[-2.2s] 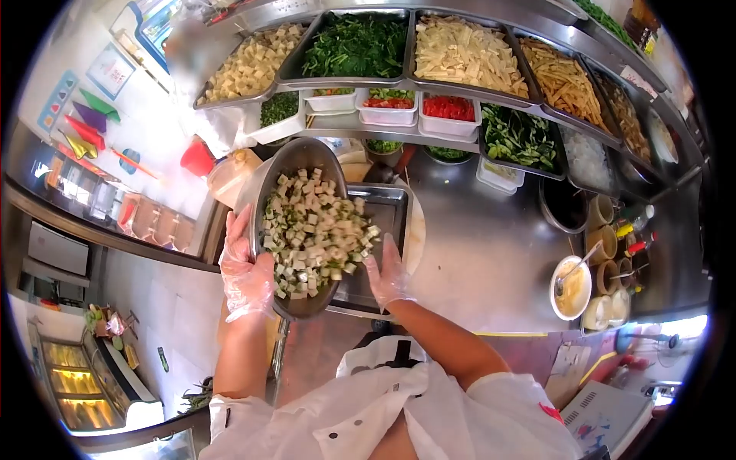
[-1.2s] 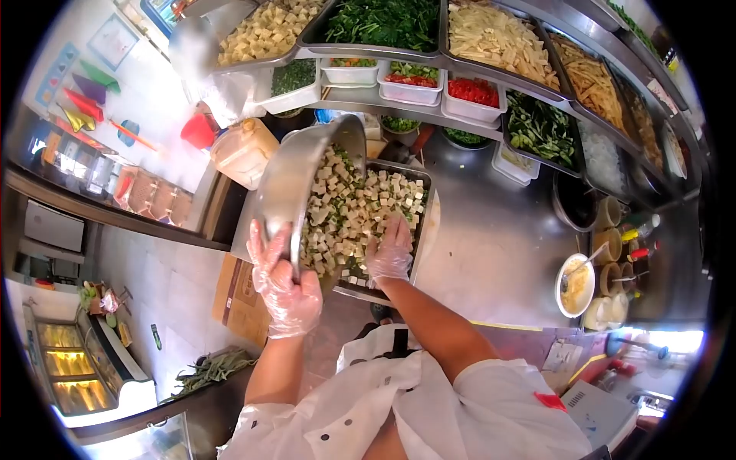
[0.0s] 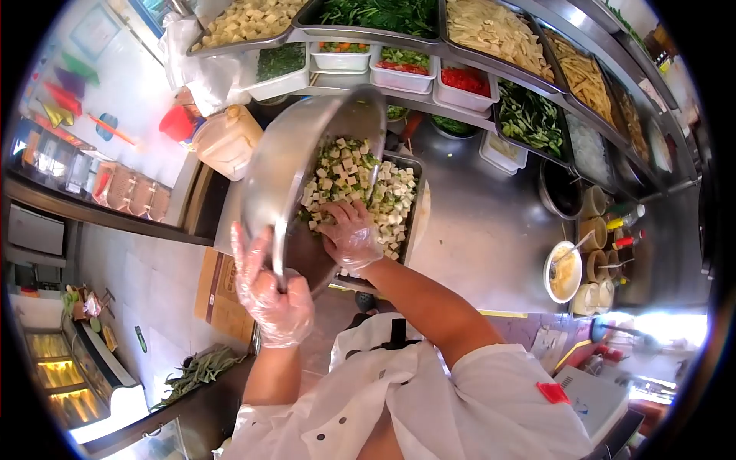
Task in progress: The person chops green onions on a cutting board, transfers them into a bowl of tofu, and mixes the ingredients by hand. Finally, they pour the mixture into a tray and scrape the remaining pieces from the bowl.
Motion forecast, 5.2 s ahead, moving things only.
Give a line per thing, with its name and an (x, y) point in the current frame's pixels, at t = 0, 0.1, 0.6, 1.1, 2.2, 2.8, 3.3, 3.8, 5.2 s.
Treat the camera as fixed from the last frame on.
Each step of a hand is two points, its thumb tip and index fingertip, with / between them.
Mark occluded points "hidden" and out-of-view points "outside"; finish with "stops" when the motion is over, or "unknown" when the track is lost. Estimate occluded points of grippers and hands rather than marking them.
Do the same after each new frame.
large stainless steel mixing bowl: (311, 193) (306, 184) (299, 181) (297, 183) (271, 172) (282, 155) (301, 156) (319, 162) (296, 155)
diced tofu and green onion mixture: (359, 201) (361, 194) (357, 206) (361, 214) (360, 255) stops
left hand: (281, 276)/(280, 263) (278, 274)/(276, 256) (280, 277)/(281, 253) (276, 275)/(279, 254) (205, 254)/(204, 237) (216, 242)/(196, 190) (232, 228)/(231, 214) (240, 235)/(241, 218) (224, 222)/(222, 214)
right hand: (328, 240)/(324, 230) (335, 238)/(334, 227) (374, 216)/(402, 199) (355, 219)/(387, 194) (307, 140)/(303, 134) (293, 224)/(290, 221) (313, 179)/(311, 173) (301, 127)/(300, 112) (321, 221)/(318, 216)

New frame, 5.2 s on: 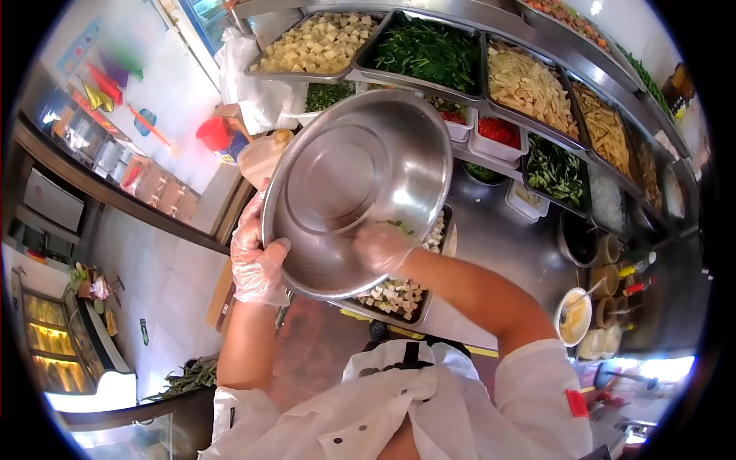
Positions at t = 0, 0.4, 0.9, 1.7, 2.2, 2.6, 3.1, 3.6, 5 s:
large stainless steel mixing bowl: (355, 193) (363, 191) (384, 195) (353, 203) (317, 204) (293, 216) (387, 259) (520, 307) (522, 300)
diced tofu and green onion mixture: (397, 293) (397, 293) (397, 293) (397, 293) (397, 293) (397, 293) (397, 293) (397, 293) (383, 251)
rectangular steel tray: (400, 287) (400, 287) (400, 287) (400, 287) (400, 287) (400, 287) (400, 287) (400, 287) (390, 253)
left hand: (282, 243)/(283, 235) (287, 243)/(283, 239) (306, 264)/(288, 267) (296, 275)/(297, 264) (281, 285)/(272, 252) (267, 290)/(255, 261) (330, 318)/(295, 277) (475, 311)/(469, 303) (335, 292)/(333, 285)
right hand: (359, 252)/(356, 247) (371, 227)/(375, 225) (396, 189)/(385, 187) (395, 213)/(399, 213) (362, 255)/(363, 260) (376, 253)/(379, 249) (533, 232)/(510, 218) (523, 304)/(516, 304) (415, 316)/(427, 320)

